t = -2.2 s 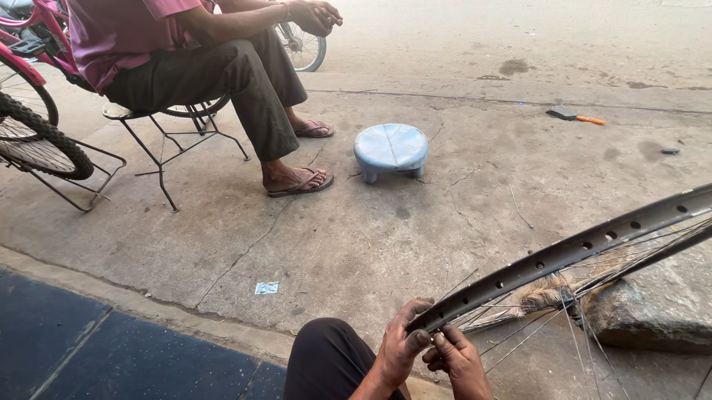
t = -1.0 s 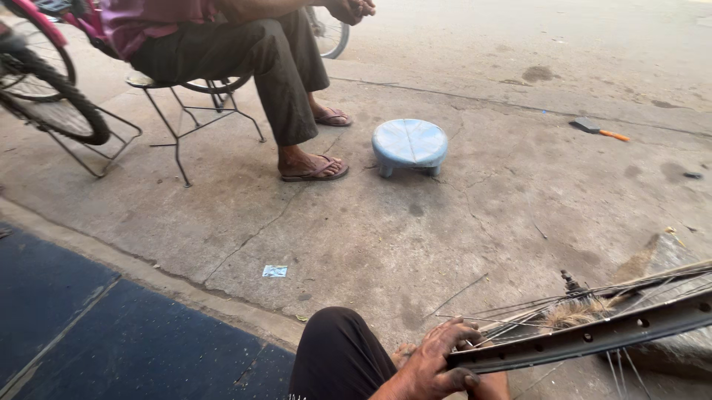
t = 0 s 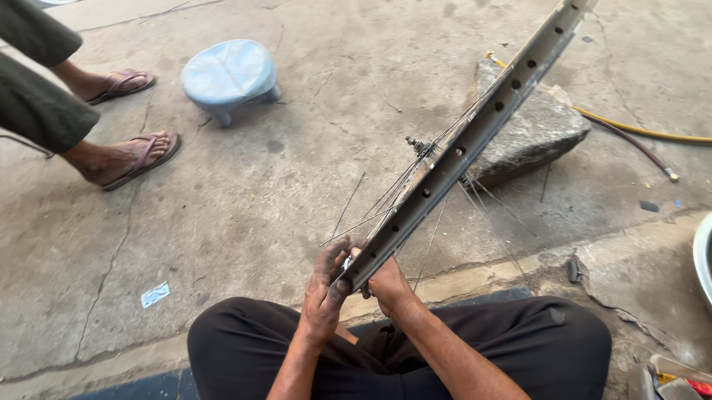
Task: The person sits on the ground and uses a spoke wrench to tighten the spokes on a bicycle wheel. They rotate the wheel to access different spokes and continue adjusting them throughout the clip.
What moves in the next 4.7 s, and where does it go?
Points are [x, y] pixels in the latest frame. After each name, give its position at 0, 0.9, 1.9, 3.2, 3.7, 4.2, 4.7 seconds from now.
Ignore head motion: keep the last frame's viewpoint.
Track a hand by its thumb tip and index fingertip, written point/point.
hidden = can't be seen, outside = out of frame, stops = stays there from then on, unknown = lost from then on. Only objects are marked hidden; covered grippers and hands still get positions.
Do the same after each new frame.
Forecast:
bicycle wheel without tire: [442, 164] [422, 157] [361, 151] [355, 125] stops
round metal spoke wrench: [349, 264] [355, 279] [333, 276] [371, 235] [371, 234] [370, 232] [372, 227]
left hand: [341, 283]/[345, 243] [338, 279]/[335, 241] [301, 216]/[286, 190] [342, 237]/[335, 225] [337, 229]/[331, 221] [336, 227]/[331, 221] [340, 220]/[334, 218]
right hand: [355, 250]/[348, 257] [356, 251]/[346, 246] [328, 263]/[332, 255] [369, 232]/[367, 227] [366, 240]/[368, 224] [365, 240]/[370, 221] [368, 234]/[372, 218]

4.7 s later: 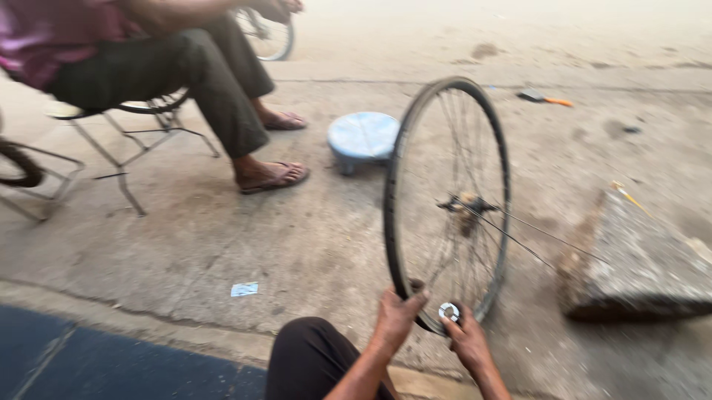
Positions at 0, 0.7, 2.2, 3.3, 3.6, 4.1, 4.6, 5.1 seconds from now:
bicycle wheel without tire: [465, 208] [467, 206] [470, 202] [494, 215] [501, 217] [504, 219] [536, 234] [547, 243]
left hand: [427, 291]/[421, 287] [429, 286]/[421, 283] [435, 291]/[434, 284] [443, 320]/[438, 303] [449, 326]/[448, 306] [453, 327]/[449, 307] [468, 338]/[468, 324] [469, 342]/[469, 329]
right hand: [442, 317]/[450, 303] [455, 321]/[453, 300] [445, 298]/[451, 290] [443, 319]/[444, 313] [455, 307]/[453, 298] [454, 314]/[448, 305] [451, 306]/[450, 296] [450, 306]/[456, 301]

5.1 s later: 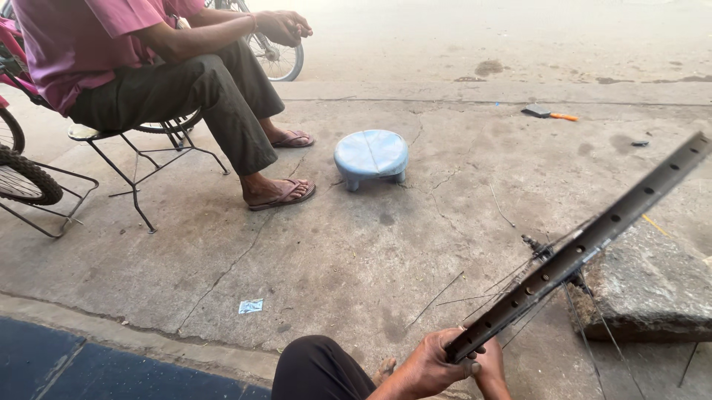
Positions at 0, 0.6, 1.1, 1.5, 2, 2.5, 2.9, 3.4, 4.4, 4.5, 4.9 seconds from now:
bicycle wheel without tire: [558, 264] [567, 279] [567, 277] [569, 282] [571, 277] [553, 258] [560, 263] [569, 272] [556, 259] [553, 258] [545, 254]
left hand: [478, 370]/[478, 356] [480, 373]/[473, 361] [480, 374]/[479, 355] [482, 396]/[483, 344] [497, 393]/[448, 298] [465, 354]/[465, 301] [470, 356]/[472, 320] [478, 365]/[484, 325] [475, 360]/[477, 329] [478, 358]/[475, 328] [471, 367]/[468, 349]
right hand: [458, 329]/[465, 324] [460, 332]/[462, 317] [466, 332]/[463, 329] [461, 330]/[460, 324] [469, 327]/[476, 343] [463, 329]/[459, 324] [467, 325]/[461, 331] [470, 324]/[465, 320] [464, 329]/[466, 331] [469, 331]/[465, 335] [461, 333]/[458, 330]

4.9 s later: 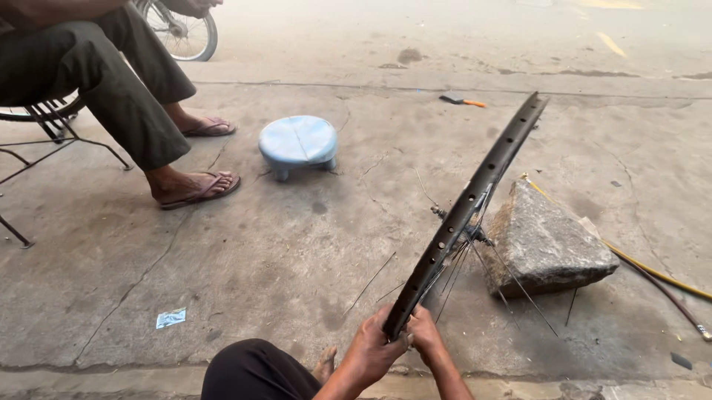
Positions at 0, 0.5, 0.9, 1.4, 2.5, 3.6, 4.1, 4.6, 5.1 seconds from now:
bicycle wheel without tire: [464, 227] [466, 227] [481, 242] [483, 241] [476, 240] [476, 238] [479, 240] [452, 237] [446, 249]
round metal spoke wrench: hidden hidden hidden hidden hidden hidden hidden [378, 328] [360, 333]
left hand: [407, 338]/[403, 322] [403, 334]/[406, 314] [408, 344]/[419, 315] [407, 346]/[414, 312] [395, 338]/[394, 299] [400, 331]/[398, 294] [400, 326]/[400, 288] [379, 280]/[390, 267] [347, 265]/[378, 265]
right hand: [396, 309]/[393, 306] [398, 308]/[396, 309] [396, 306]/[394, 303] [401, 307]/[394, 305] [396, 310]/[392, 320] [395, 310]/[390, 314] [390, 295]/[382, 293] [373, 305]/[366, 305] [357, 321]/[352, 320]

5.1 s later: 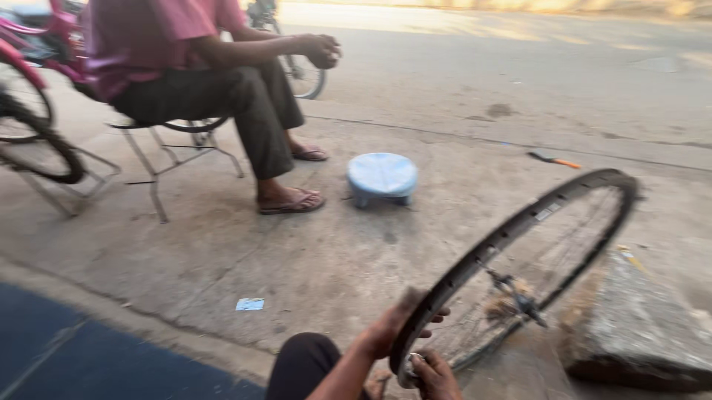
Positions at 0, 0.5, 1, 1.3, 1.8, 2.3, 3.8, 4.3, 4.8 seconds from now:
bicycle wheel without tire: [516, 299] [488, 292] [477, 294] [485, 296] [490, 304] [484, 308] [485, 297] stops
round metal spoke wrench: [413, 364] [401, 375] [397, 379] [397, 375] [387, 384] [396, 388] hidden hidden hidden
left hand: [414, 290]/[442, 299] [451, 350]/[441, 315] [443, 348]/[439, 310] [454, 339]/[439, 316] [456, 314]/[453, 307] [455, 319]/[455, 311] [457, 321]/[457, 290] [457, 324]/[454, 287] [463, 323]/[465, 299]
right hand: [412, 351]/[406, 349] [396, 363]/[394, 362] [385, 357]/[385, 358] [391, 354]/[390, 355] [391, 365]/[389, 365] [386, 364]/[386, 366] unknown

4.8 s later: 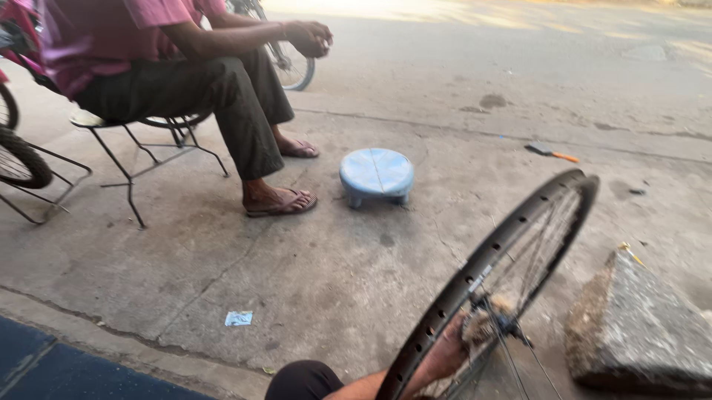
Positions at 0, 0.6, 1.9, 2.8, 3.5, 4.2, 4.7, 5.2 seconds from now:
bicycle wheel without tire: [498, 318] [494, 315] [503, 307] [541, 321] [522, 313] [504, 300] [488, 289] [496, 294]
left hand: [473, 341]/[474, 316] [462, 337]/[458, 306] [469, 339]/[464, 311] [520, 343]/[527, 321] [482, 323]/[485, 321] [471, 324]/[469, 312] [465, 331]/[455, 299] [470, 334]/[461, 306]
right hand: [387, 388]/[393, 391] outside outside/[411, 395] [432, 398]/outside [412, 382]/[417, 381] [414, 388]/[418, 379] [415, 384]/[419, 367] [420, 383]/[420, 362]

